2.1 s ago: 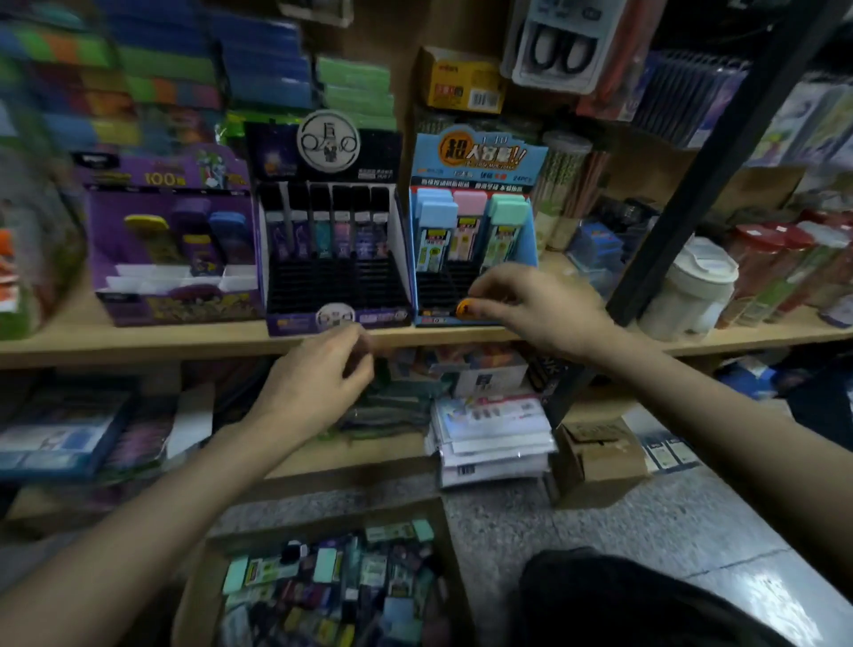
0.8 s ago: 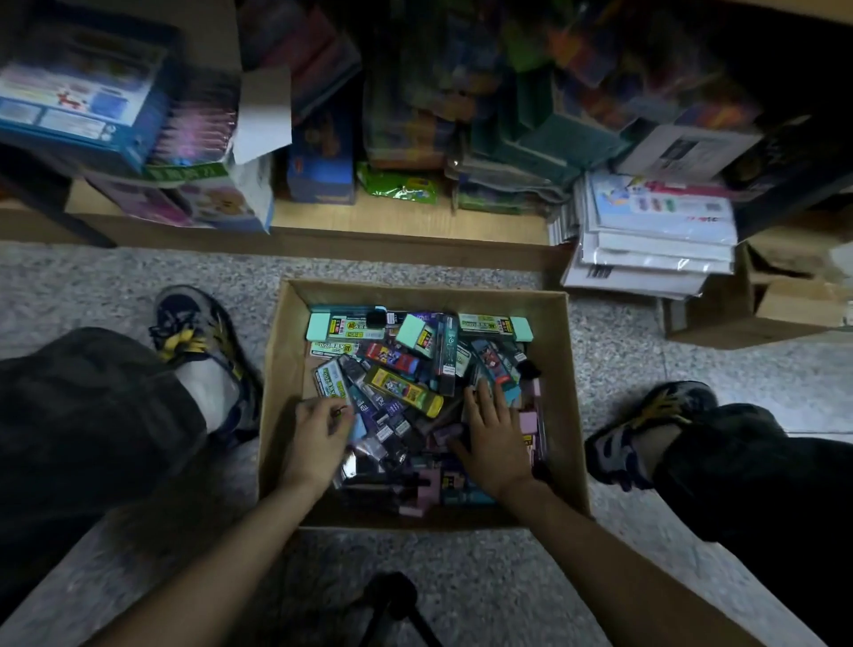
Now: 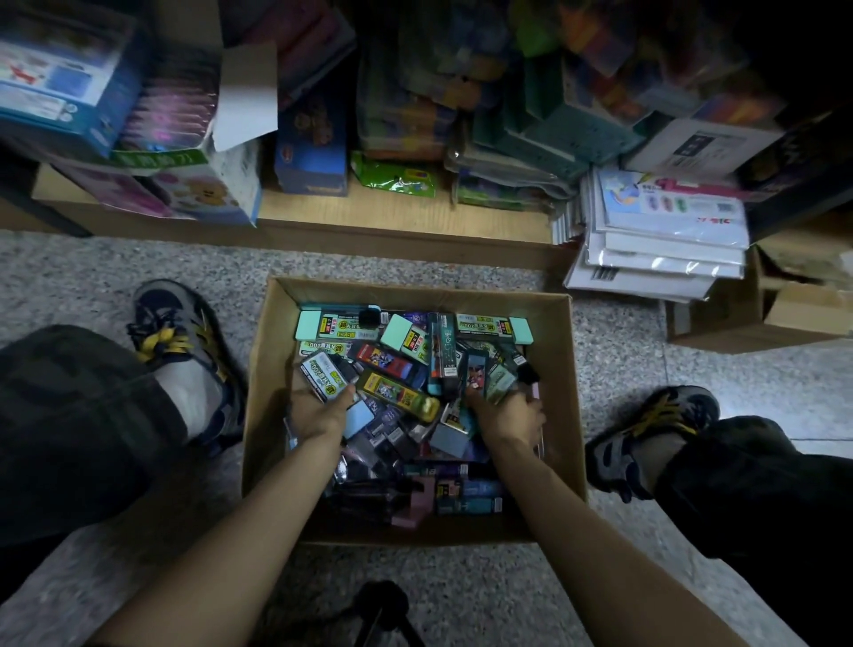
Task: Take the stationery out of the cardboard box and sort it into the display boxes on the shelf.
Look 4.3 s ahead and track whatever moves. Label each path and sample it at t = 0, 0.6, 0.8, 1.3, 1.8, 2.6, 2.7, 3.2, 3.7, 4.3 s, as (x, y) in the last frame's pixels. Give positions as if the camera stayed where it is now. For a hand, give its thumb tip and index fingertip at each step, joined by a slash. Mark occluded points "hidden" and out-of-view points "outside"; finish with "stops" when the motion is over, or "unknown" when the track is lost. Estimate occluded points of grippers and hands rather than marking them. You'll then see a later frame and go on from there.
teal cartoon pencil lead case: (476, 375) (480, 407) (496, 396) (518, 343) outside hidden hidden outside hidden hidden
wide lead case with light blue cap: (332, 387) (343, 400) (386, 394) (457, 363) hidden hidden hidden hidden hidden hidden
wide lead case with mint cap: (497, 383) (499, 397) (517, 389) (492, 417) (609, 87) hidden hidden hidden hidden hidden
wide lead case with light blue cap: (453, 427) (458, 449) (463, 434) (425, 318) outside hidden hidden hidden hidden hidden
left hand: (351, 383)/(321, 394) (345, 407)/(333, 398) (390, 394)/(376, 376) (472, 339)/(478, 323) outside unknown
right hand: (470, 388)/(510, 395) (464, 416)/(489, 401) (473, 406)/(495, 394) (493, 340)/(477, 317) outside unknown

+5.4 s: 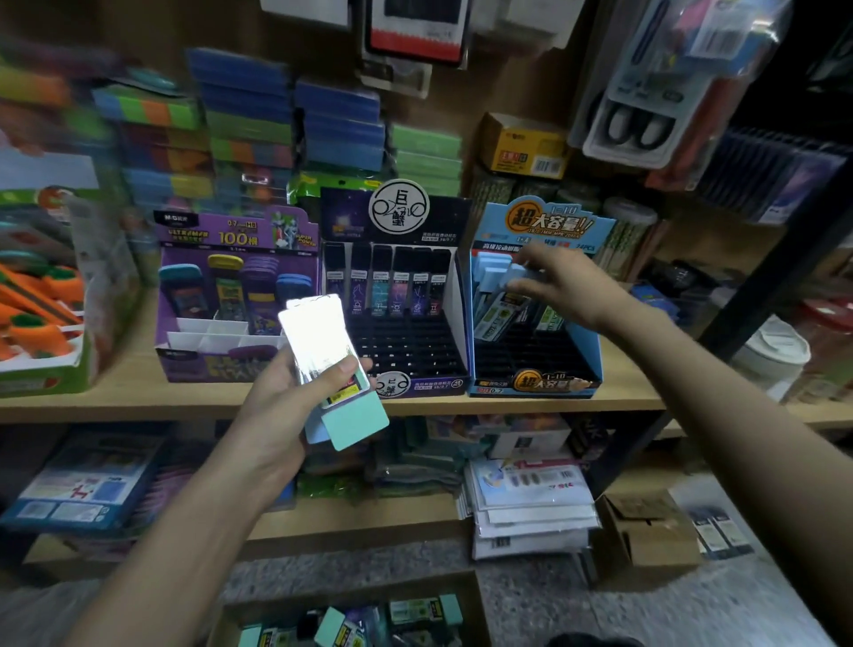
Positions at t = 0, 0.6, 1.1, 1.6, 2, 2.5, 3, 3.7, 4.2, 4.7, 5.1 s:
wide lead case with mint cap: (335, 374) (340, 378) (324, 378) (504, 301) (561, 296) (560, 300) (561, 302) (577, 312) stops
wide lead case with light blue cap: (317, 416) (321, 422) (311, 420) (300, 384) (360, 385) (365, 391) (364, 390) (470, 367) (529, 304) (506, 317) (498, 319)
left hand: (353, 364)/(345, 329) (362, 367)/(351, 331) (349, 364)/(337, 344) (308, 357)/(315, 347) (368, 359)/(377, 351) (374, 364)/(382, 355) (371, 367)/(380, 353) (466, 358)/(472, 352) (411, 389)/(402, 354) (401, 387)/(401, 357) (398, 390)/(400, 357)
right hand: (508, 283)/(517, 272) (510, 288)/(497, 263) (342, 404)/(349, 410) (524, 281)/(526, 270) (578, 291)/(575, 275) (566, 287)/(577, 264) (570, 291)/(583, 275) (488, 390)/(481, 398) (537, 292)/(542, 286) (511, 311)/(532, 310) (505, 313)/(506, 285)

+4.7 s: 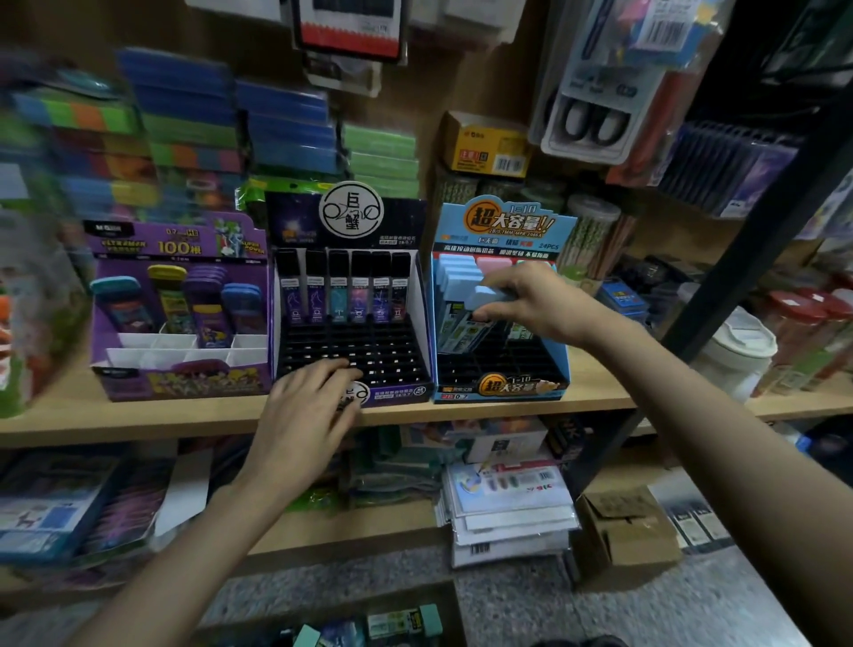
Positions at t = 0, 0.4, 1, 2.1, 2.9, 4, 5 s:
blue cartoon lead case with red label: hidden hidden hidden outside outside outside (228, 551)
yellow cartoon pencil lead case: hidden hidden outside outside outside outside (143, 532)
slim purple lead tube with black cap: hidden hidden hidden hidden hidden outside (412, 521)
slim dark lead tube with black cap: hidden hidden hidden hidden hidden outside (291, 534)
left hand: (361, 397)/(362, 365) (358, 400)/(361, 366) (289, 529)/(295, 509) outside outside outside (291, 506)/(282, 491)
right hand: (471, 315)/(494, 312) (468, 316)/(469, 287) (445, 470)/(441, 446) outside outside outside (401, 433)/(389, 451)

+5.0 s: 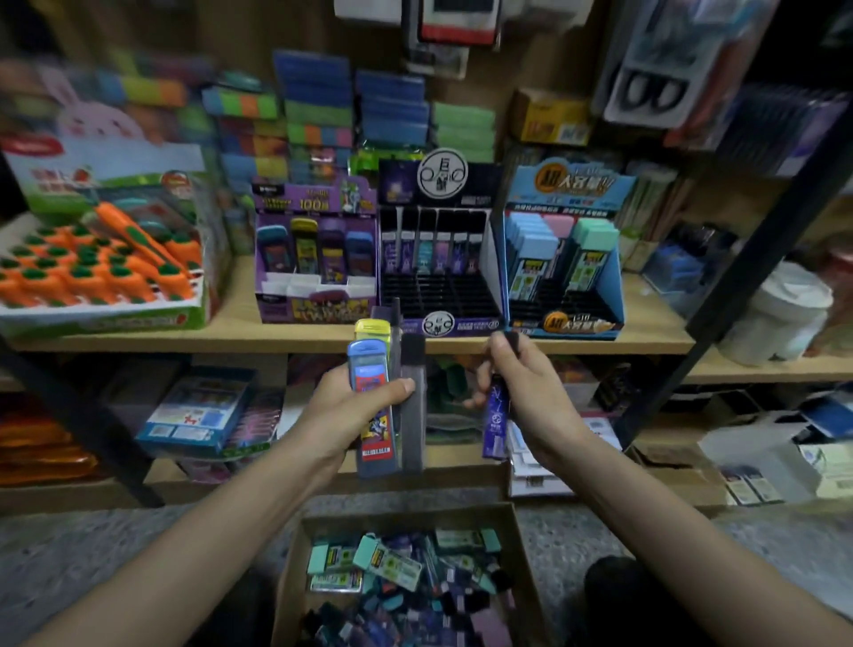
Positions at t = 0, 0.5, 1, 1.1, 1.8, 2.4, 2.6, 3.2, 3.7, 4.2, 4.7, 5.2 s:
blue cartoon lead case with red label: (372, 407) (324, 343) (288, 343) (284, 344) (300, 342) (306, 341) (306, 344) (292, 339) (304, 342) (350, 353) (342, 342) (337, 343)
yellow cartoon pencil lead case: (373, 334) (300, 273) (268, 276) (263, 276) (277, 273) (281, 277) (284, 279) (273, 274) (287, 279) (344, 287) (331, 282) (327, 284)
slim purple lead tube with black cap: (498, 400) (439, 257) (402, 240) (396, 240) (386, 244) stops
slim dark lead tube with black cap: (413, 400) (363, 333) (327, 337) (322, 338) (343, 333) (394, 321) (407, 297) (413, 247) (405, 255) (403, 246) stops
slim pink-purple lead tube with black cap: (395, 327) (319, 273) (289, 275) (283, 275) (305, 270) (304, 273) (306, 273) (298, 272) (314, 284) (375, 320) (448, 262) (426, 246)
slim violet lead tube with black cap: hidden hidden (272, 273) (267, 272) (287, 263) (283, 264) (282, 264) (279, 265) (294, 269) (318, 270) (342, 272) (336, 276)
left hand: (412, 381)/(406, 371) (353, 318)/(345, 311) (320, 324)/(317, 318) (316, 324)/(314, 319) (337, 317)/(334, 313) (346, 311)/(336, 304) (343, 316)/(338, 308) (330, 316)/(323, 307) (339, 318)/(337, 308) (387, 328)/(393, 316) (371, 314)/(373, 320) (366, 318)/(368, 322)
right hand: (490, 336)/(481, 350) (436, 219)/(437, 226) (401, 221)/(407, 219) (396, 224)/(401, 223) (377, 262)/(379, 295) (394, 311)/(382, 319) (406, 296)/(409, 304) (423, 231)/(419, 237) (413, 241)/(418, 257) (368, 288)/(365, 306) (454, 236)/(468, 235) (425, 230)/(428, 220)

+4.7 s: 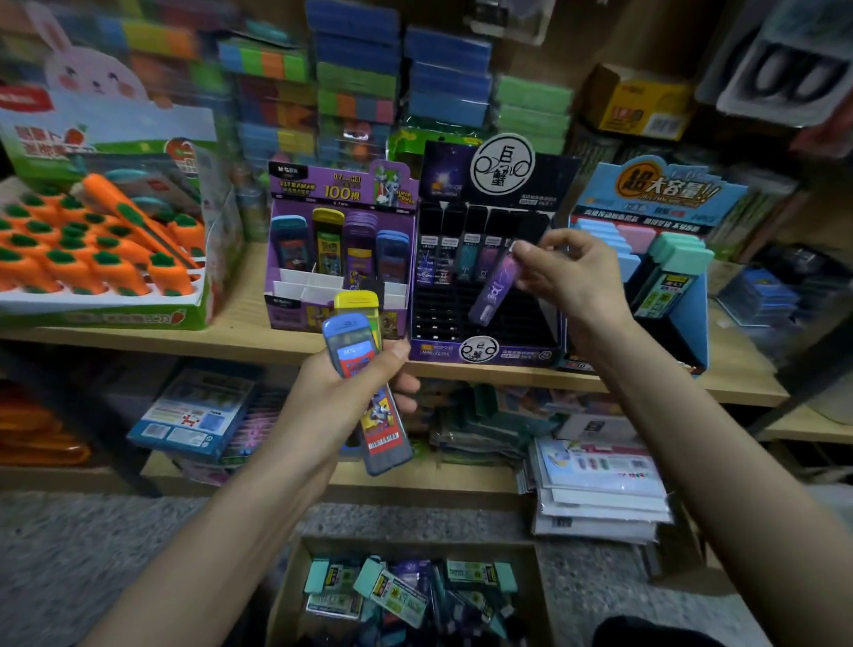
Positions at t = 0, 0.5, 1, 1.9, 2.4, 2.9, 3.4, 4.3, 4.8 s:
blue cartoon lead case with red label: (367, 392) (360, 394) (368, 396) (407, 290) (393, 235) (394, 253) stops
yellow cartoon pencil lead case: (357, 306) (353, 307) (367, 310) (330, 360) (308, 359) (330, 351) (331, 222) (326, 248) (326, 248)
slim pink-purple lead tube with black cap: (503, 277) (474, 250) (470, 255) hidden hidden hidden hidden hidden (468, 255)
slim violet lead tube with black cap: (372, 285) (363, 289) (374, 290) hidden hidden (290, 294) (232, 321) (368, 314) (525, 246)
left hand: (404, 343)/(406, 350) (398, 346)/(400, 352) (408, 343)/(412, 362) (323, 311)/(354, 334) (289, 304)/(329, 337) (316, 304)/(342, 322) (231, 292)/(276, 321) (371, 296)/(390, 317) (438, 327)/(409, 283)
right hand: (514, 246)/(533, 246) (475, 231)/(478, 219) (472, 237)/(479, 251) (407, 275)/(418, 266) (392, 229)/(404, 189) (334, 270)/(339, 296) (341, 189)/(352, 184) (377, 284)/(389, 312) (533, 219)/(537, 206)

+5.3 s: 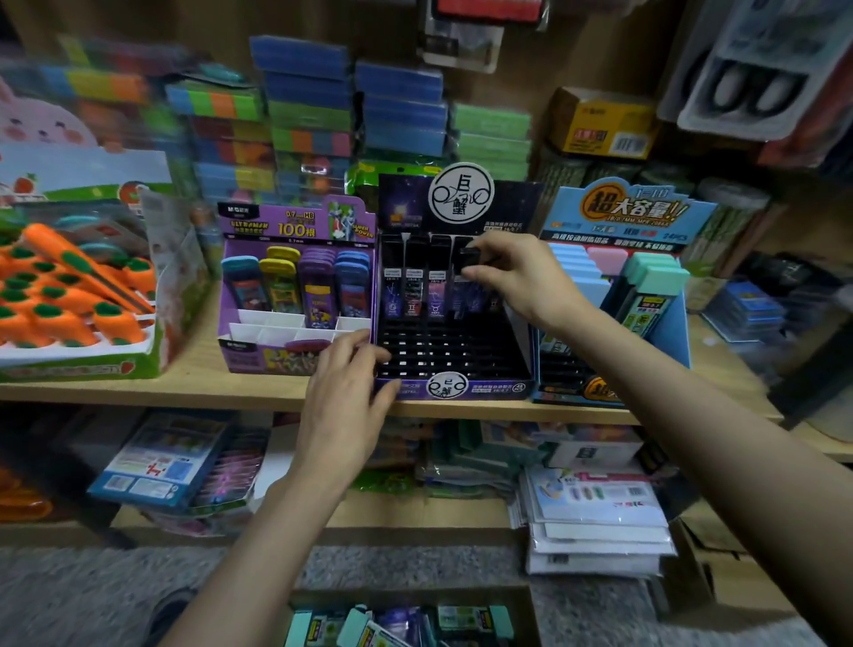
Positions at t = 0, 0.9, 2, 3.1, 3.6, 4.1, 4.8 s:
slim violet lead tube with black cap: (472, 280) (477, 311) stops
bunch of lead tubes with a pink-capped case: hidden hidden outside outside outside outside (362, 571)
slim gray lead tube with black cap: hidden hidden hidden hidden outside outside (505, 626)
left hand: (395, 374)/(384, 346) (370, 525)/(368, 509) outside outside outside outside (388, 614)/(386, 539)
right hand: (462, 268)/(463, 259) (489, 498)/(488, 495) outside outside outside outside (499, 560)/(482, 576)

